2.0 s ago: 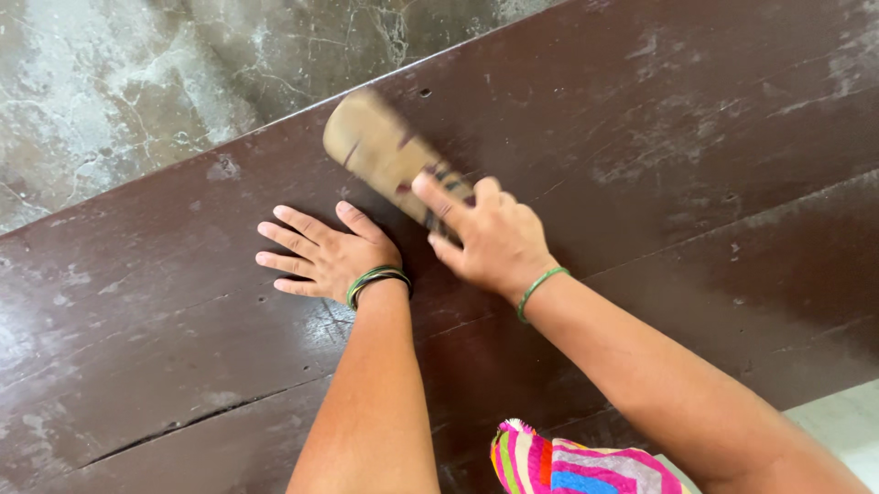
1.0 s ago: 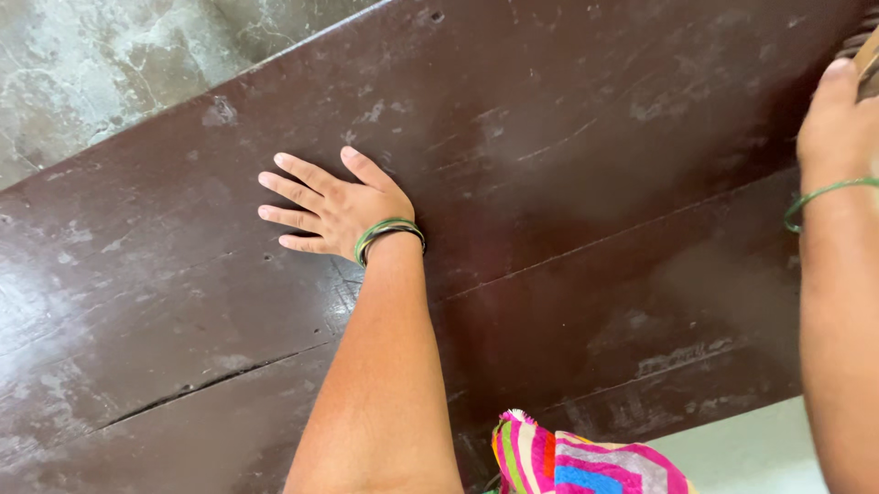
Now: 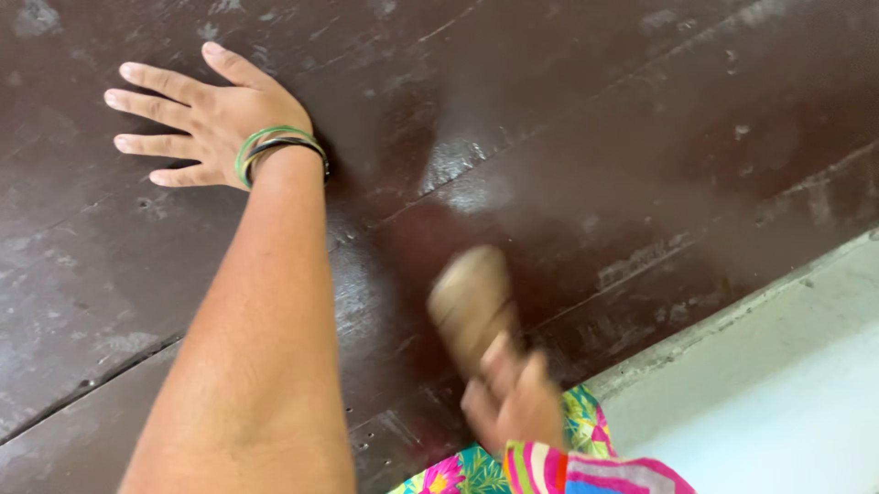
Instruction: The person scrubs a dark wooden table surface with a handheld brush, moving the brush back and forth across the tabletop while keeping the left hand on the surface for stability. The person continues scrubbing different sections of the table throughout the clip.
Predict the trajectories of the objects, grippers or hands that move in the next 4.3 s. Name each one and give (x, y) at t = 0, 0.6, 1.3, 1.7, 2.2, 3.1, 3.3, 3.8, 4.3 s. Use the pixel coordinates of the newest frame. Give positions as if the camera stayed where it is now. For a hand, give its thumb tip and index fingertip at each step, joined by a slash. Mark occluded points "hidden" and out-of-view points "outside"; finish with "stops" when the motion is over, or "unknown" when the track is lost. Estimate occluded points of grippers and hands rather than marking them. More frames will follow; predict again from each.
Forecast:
wooden scrub brush: (483, 327) (680, 240) (798, 165) outside (850, 22) outside outside outside outside
left hand: (206, 50)/(117, 68) (239, 47)/(144, 68) outside (654, 2)/outside (632, 15)/(562, 1) (642, 19)/(567, 2) (637, 22)/(561, 6) (644, 18)/(565, 4) (626, 26)/(554, 8)
right hand: (489, 374)/(521, 328) (634, 298)/(690, 263) (763, 223)/(821, 185) outside (822, 107)/(860, 45) outside (719, 18)/outside outside outside

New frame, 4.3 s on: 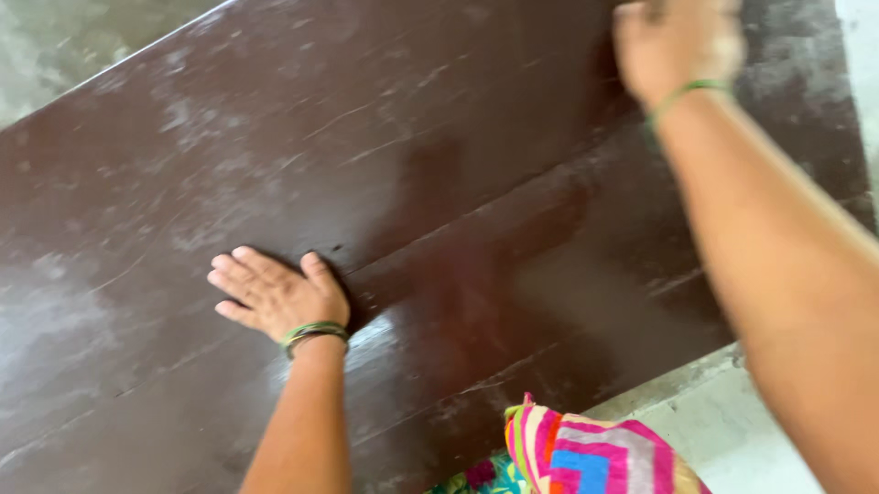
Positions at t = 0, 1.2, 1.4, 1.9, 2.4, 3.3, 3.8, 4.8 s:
wooden scrub brush: (657, 7) outside outside (631, 67) outside (784, 172) (788, 145) (838, 259)
left hand: (311, 256)/(233, 250) (434, 43)/(364, 108) (436, 46)/(366, 109) (437, 51)/(365, 114) (439, 44)/(365, 111) (436, 36)/(363, 105) (441, 29)/(368, 86) (636, 173)/(592, 109)
right hand: (625, 16)/(655, 10) (586, 17)/outside outside (610, 124)/(650, 57) outside (724, 206)/(803, 168) (720, 201)/(800, 159) (766, 281)/(845, 272)

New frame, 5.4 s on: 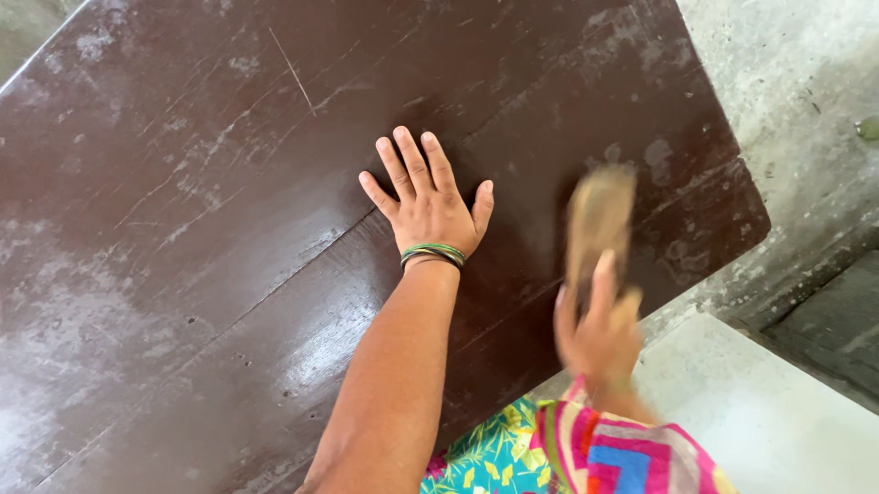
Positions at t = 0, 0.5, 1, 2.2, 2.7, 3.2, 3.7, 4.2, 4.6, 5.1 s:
wooden scrub brush: (597, 247) (605, 249) (697, 70) (781, 163) (575, 294) (500, 215) (588, 163) (433, 359) (476, 200) (416, 85)
left hand: (487, 185)/(422, 133) (486, 187)/(420, 134) (486, 186)/(423, 133) (483, 184)/(420, 133) (473, 180)/(420, 131) (429, 166)/(407, 116) (357, 226)/(269, 178) (344, 214)/(257, 168) (362, 270)/(253, 177) (359, 282)/(255, 180)
right hand: (566, 295)/(610, 257) (576, 289)/(620, 250) (643, 150)/(705, 104) (726, 206)/(795, 189) (555, 323)/(596, 287) (504, 267)/(535, 227) (554, 213)/(597, 170) (455, 386)/(452, 352) (486, 254)/(508, 212) (433, 160)/(436, 99)

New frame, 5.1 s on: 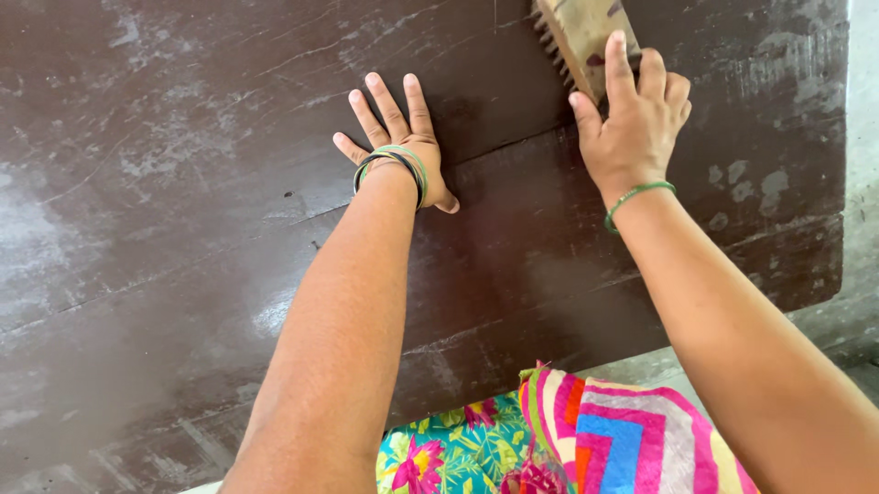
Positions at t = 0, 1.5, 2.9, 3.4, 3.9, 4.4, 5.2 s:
wooden scrub brush: (593, 38) (576, 37) outside outside outside outside (813, 71)
left hand: (464, 209)/(404, 77) (462, 211)/(410, 80) (598, 28)/outside (592, 38)/outside (592, 41)/outside (592, 42)/outside (598, 38)/outside
right hand: (572, 118)/(608, 58) (561, 115)/(607, 59) outside outside outside outside (824, 69)/(793, 72)

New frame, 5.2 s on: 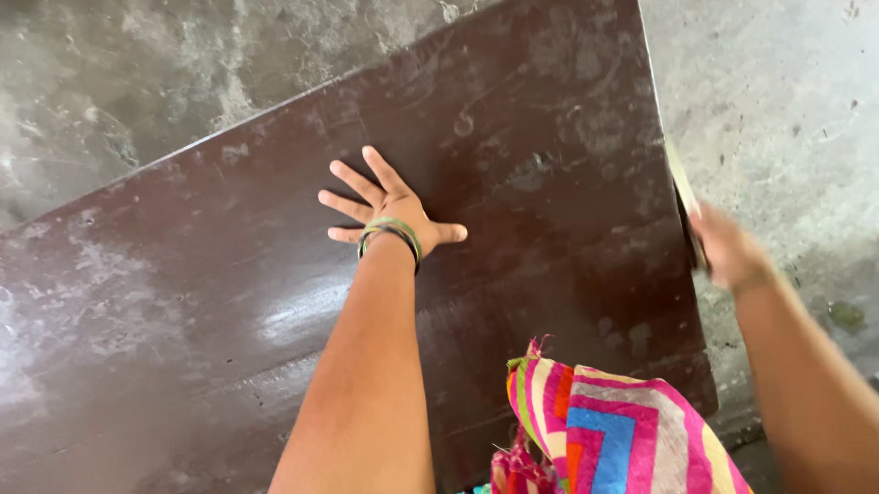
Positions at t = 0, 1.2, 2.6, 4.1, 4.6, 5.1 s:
wooden scrub brush: (685, 206) (630, 242) (602, 57) (659, 167) (672, 307) (672, 291)
left hand: (466, 231)/(360, 152) (643, 109)/(570, 90) (625, 127)/(560, 108) (651, 259)/(634, 140) (642, 271)/(635, 142) (643, 270)/(631, 144)
right hand: (690, 209)/(673, 201) (660, 272)/(645, 251) (631, 96)/(615, 78) (680, 201)/(660, 177) (685, 316)/(668, 303) (687, 298)/(668, 281)

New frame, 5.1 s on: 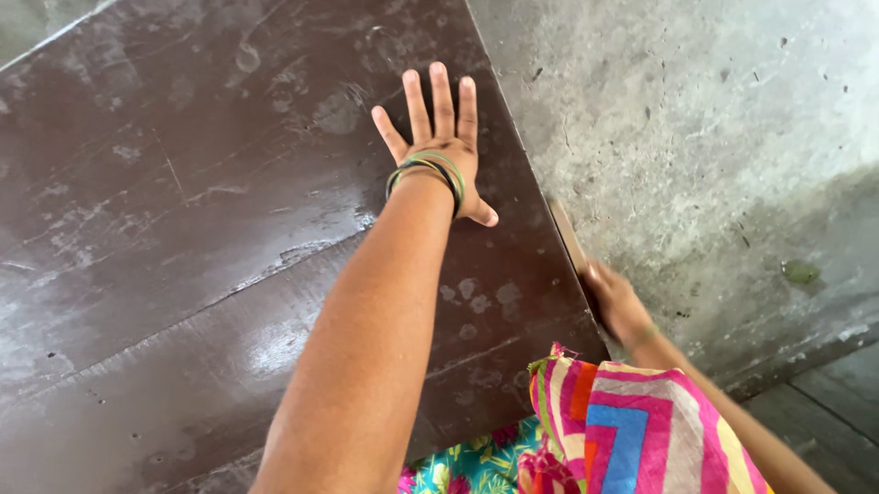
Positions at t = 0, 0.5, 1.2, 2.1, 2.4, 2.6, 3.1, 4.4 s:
wooden scrub brush: (574, 255) (497, 41) (491, 43) (478, 15) (505, 93) outside (548, 267) (510, 245)
left hand: (494, 225)/(463, 77) (492, 227)/(462, 80) (493, 228)/(464, 84) (481, 235)/(468, 105) (482, 231)/(466, 100) (482, 231)/(464, 100) (483, 227)/(453, 84) (530, 133)/(448, 95)
right hand: (586, 261)/(573, 245) (520, 80)/(508, 56) (516, 81)/(505, 60) (503, 36)/(493, 23) (530, 106)/(516, 93) (493, 28)/(485, 7) (561, 277)/(552, 263) (522, 268)/(511, 253)

